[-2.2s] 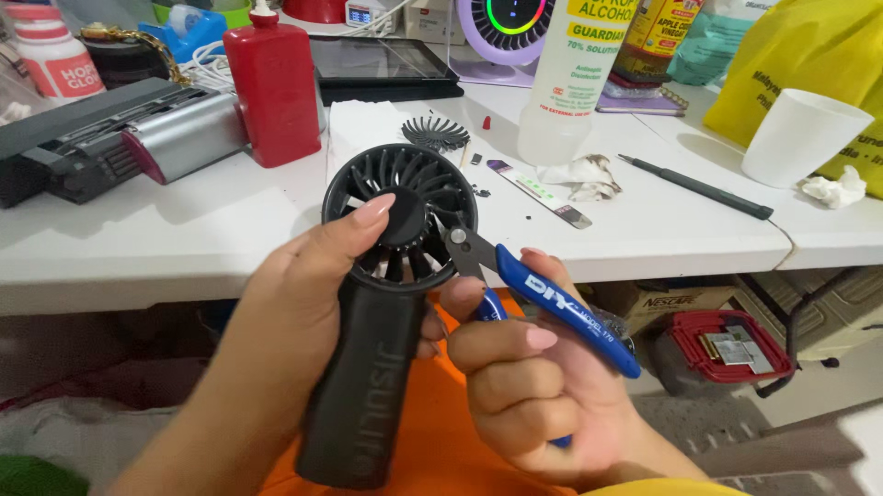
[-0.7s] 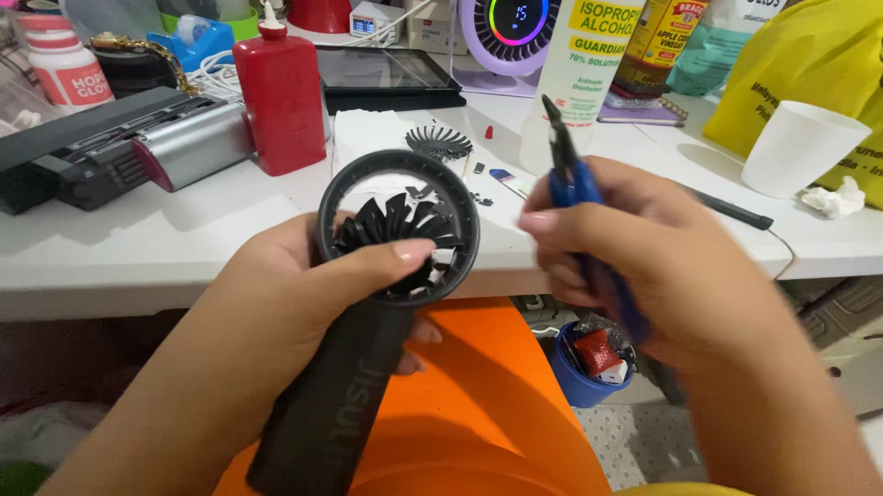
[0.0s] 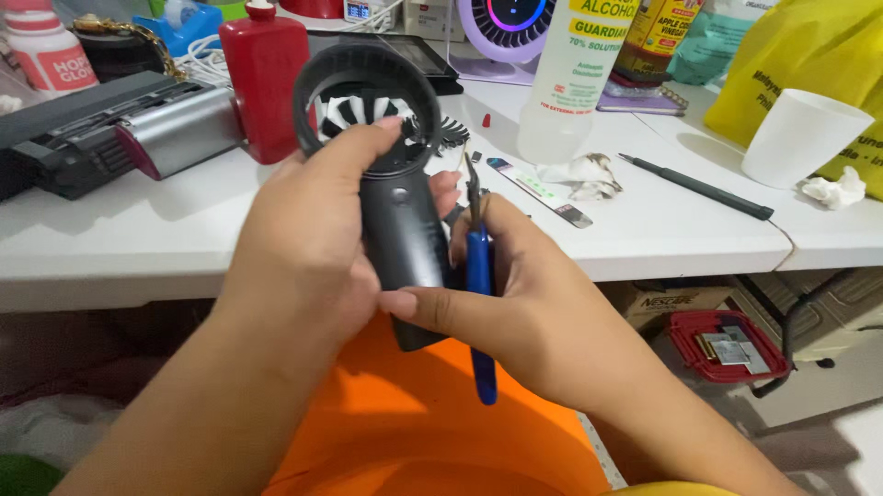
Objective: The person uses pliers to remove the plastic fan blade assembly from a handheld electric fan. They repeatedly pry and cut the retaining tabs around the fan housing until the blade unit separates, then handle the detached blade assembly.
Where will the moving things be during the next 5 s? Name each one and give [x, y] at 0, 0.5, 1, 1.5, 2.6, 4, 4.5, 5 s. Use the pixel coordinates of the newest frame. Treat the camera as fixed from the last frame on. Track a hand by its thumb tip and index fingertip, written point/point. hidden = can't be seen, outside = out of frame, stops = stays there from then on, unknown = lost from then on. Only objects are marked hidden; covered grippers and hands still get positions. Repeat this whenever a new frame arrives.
black handheld fan housing: [400, 214] [636, 130] [728, 127] [700, 99] [677, 95] [433, 155] [403, 163] [396, 165]
black fan blade assembly: [370, 127] [388, 150] [398, 163] [420, 172] [389, 157] [393, 84] [383, 87] [400, 96]
blue-handled cutting pliers: [479, 269] [759, 220] [821, 155] [779, 127] [741, 170] [553, 252] [607, 267] [557, 303]
left hand: [386, 116]/[404, 126] [407, 160]/[379, 100] [403, 191]/[377, 95] [438, 212]/[399, 137] [401, 171]/[384, 145] [470, 181]/[460, 145] [448, 180]/[425, 159] [428, 198]/[428, 154]
right hand: [398, 300]/[433, 247] [715, 186]/[694, 169] [750, 144]/[790, 137] [717, 130]/[753, 115] [653, 170]/[714, 157] [477, 271]/[515, 235] [673, 220]/[586, 321] [571, 212]/[447, 337]

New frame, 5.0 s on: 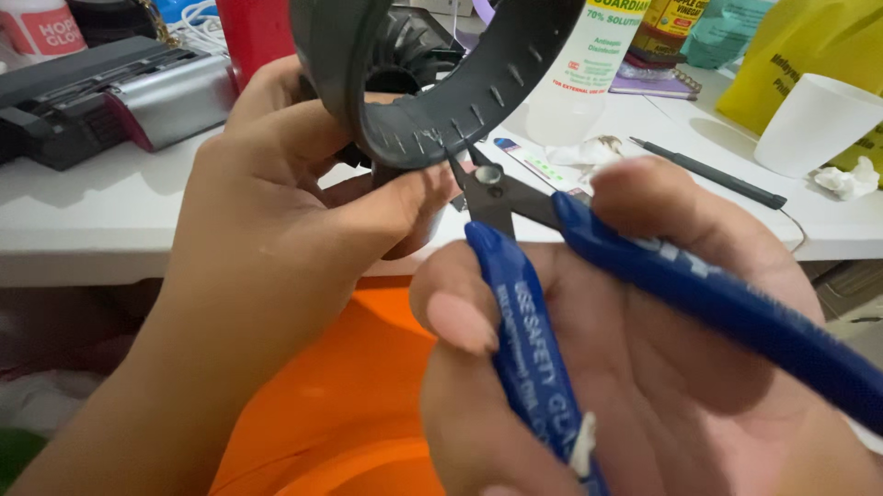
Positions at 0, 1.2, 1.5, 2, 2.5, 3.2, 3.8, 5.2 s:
black handheld fan housing: [400, 138] [440, 116] [421, 143] [439, 144] [474, 116] [415, 151] [438, 140] [435, 166]
black fan blade assembly: [407, 62] [321, 79] [421, 86] [431, 96] [352, 83] [392, 110] [352, 126] [379, 194]
blue-handled cutting pliers: [573, 282] [548, 320] [544, 327] [547, 321] [552, 324] [570, 317] [547, 321] [638, 107]
left hand: [434, 173]/[434, 127] [434, 204]/[435, 125] [424, 201]/[428, 140] [431, 208]/[437, 136] [439, 216]/[452, 138] [427, 214]/[416, 183] [432, 237]/[425, 185] [426, 109]/[447, 149]
right hand: [588, 187]/[455, 316] [523, 239]/[471, 328] [523, 254]/[447, 326] [524, 238]/[455, 313] [525, 244]/[488, 337] [532, 216]/[480, 303] [521, 238]/[464, 313] [611, 132]/[633, 103]

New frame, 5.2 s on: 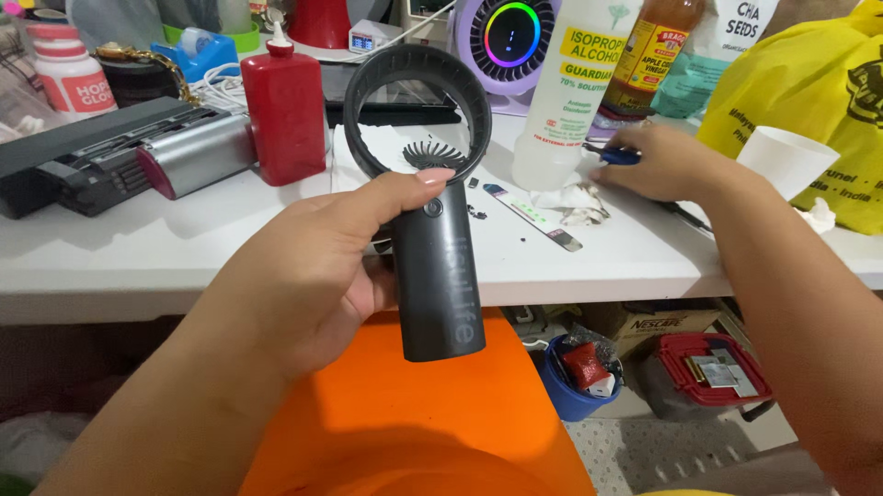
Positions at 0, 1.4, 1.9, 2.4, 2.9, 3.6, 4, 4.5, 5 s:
black handheld fan housing: [432, 220] [713, 174] [691, 181] [681, 189] stops
black fan blade assembly: [382, 245] [454, 153] [467, 162] [456, 147] [442, 161] [460, 157] [467, 164] [467, 181] [451, 168]
blue-handled cutting pliers: [618, 154] [612, 182] stops
left hand: [423, 173]/[443, 202] [470, 166]/[441, 94] [480, 179]/[451, 132] [451, 155]/[427, 112] [422, 155]/[436, 153] [431, 177]/[443, 192] [440, 200]/[445, 189] [475, 232]/[460, 143] [465, 207]/[444, 160]
right hand: [596, 176]/[615, 149] [707, 208]/[738, 203] [691, 205]/[715, 216] [477, 212]/[496, 108] [446, 208]/[449, 148] [505, 134]/[475, 197] [504, 132]/[481, 172] [498, 140]/[469, 172] [509, 127]/[467, 181]

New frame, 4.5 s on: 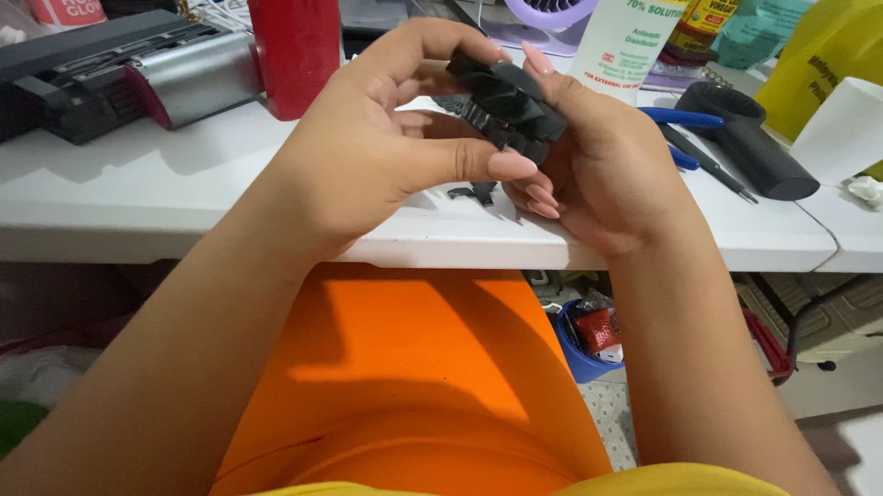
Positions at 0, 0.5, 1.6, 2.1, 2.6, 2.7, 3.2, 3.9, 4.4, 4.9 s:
black fan blade assembly: [505, 107] [486, 90] [495, 83] [480, 87] [429, 55] [430, 56] [432, 53] [456, 106] [471, 86] [472, 75]
left hand: [511, 171]/[501, 55] [501, 139]/[478, 79] [488, 140]/[494, 100] [497, 109]/[489, 112] [412, 14]/[436, 76] [422, 37]/[436, 76] [402, 17]/[437, 60] [450, 40]/[482, 112] [481, 109]/[483, 104] [483, 119]/[458, 64]
right hand: [549, 56]/[506, 100] [566, 36]/[501, 111] [579, 30]/[519, 84] [563, 60]/[545, 85] [708, 119]/[722, 127] [677, 126]/[696, 125] [663, 139]/[667, 138] [510, 106]/[501, 32] [511, 91]/[485, 48] [521, 82]/[484, 60]

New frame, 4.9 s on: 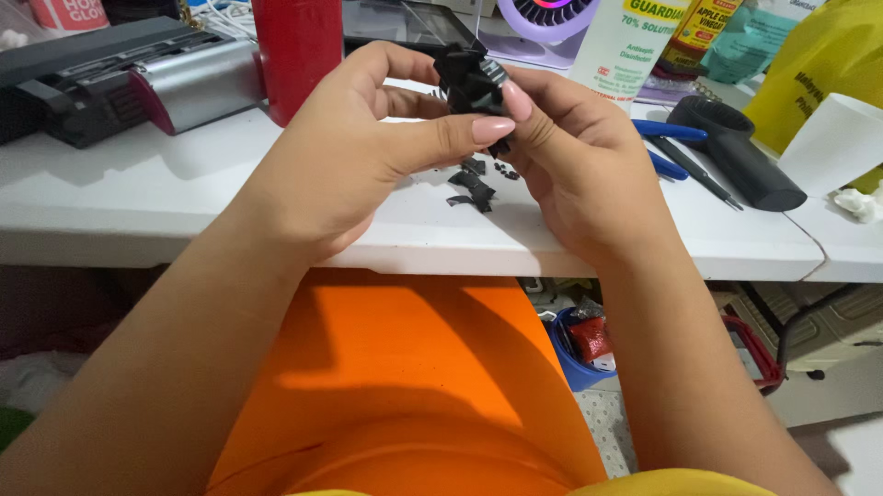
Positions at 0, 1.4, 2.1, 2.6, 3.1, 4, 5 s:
black fan blade assembly: [472, 90] [475, 110] [476, 117] [479, 127] [483, 103] [473, 101] [463, 82]
left hand: [483, 132]/[458, 79] [492, 174]/[446, 79] [489, 168]/[457, 76] [484, 172]/[470, 92] [513, 160]/[438, 13] [471, 118]/[437, 67] [505, 145]/[490, 60]
right hand: [519, 97]/[482, 75] [530, 94]/[487, 93] [536, 95]/[486, 90] [527, 100]/[488, 90] [538, 100]/[501, 82] [544, 63]/[505, 68] [536, 59]/[497, 77]

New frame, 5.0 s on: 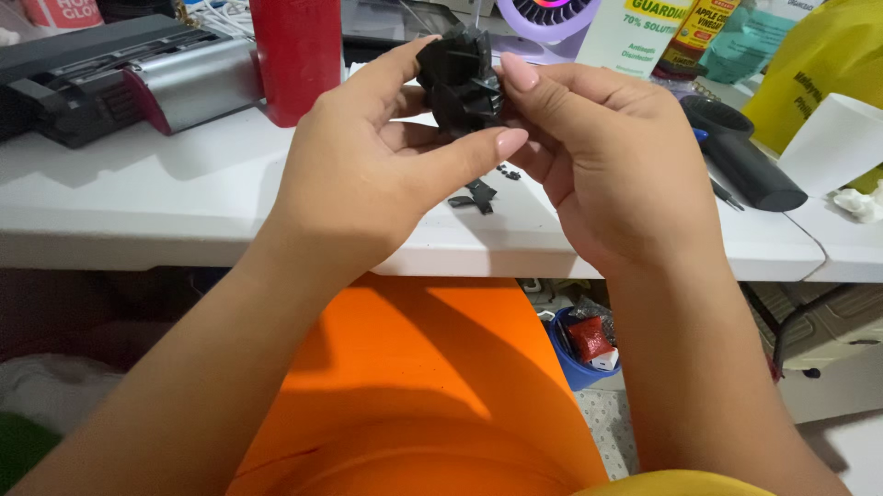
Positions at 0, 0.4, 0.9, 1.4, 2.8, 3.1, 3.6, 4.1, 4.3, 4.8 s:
black fan blade assembly: [461, 83] [451, 82] [438, 85] [436, 120] [427, 93] [422, 97] [423, 83] [425, 88] [428, 88] [431, 84]
blue-handled cutting pliers: [700, 136] [700, 136] [700, 136] [700, 136] [647, 150] [643, 165] [730, 113] [680, 152] [549, 238] [556, 202]
left hand: [504, 147]/[489, 61] [486, 143]/[478, 64] [480, 102]/[489, 82] [458, 105]/[477, 127] [444, 92]/[444, 89] [420, 76]/[435, 80] [416, 83]/[423, 72] [422, 98]/[429, 76] [426, 99]/[432, 78] [435, 112]/[427, 67]
right hand: [535, 60]/[495, 78] [522, 88]/[489, 80] [485, 118]/[471, 47] [469, 152]/[460, 49] [640, 154]/[656, 124] [624, 158]/[649, 117] [730, 80]/[745, 96] [739, 69]/[686, 123] [535, 208]/[504, 217] [529, 182]/[489, 201]

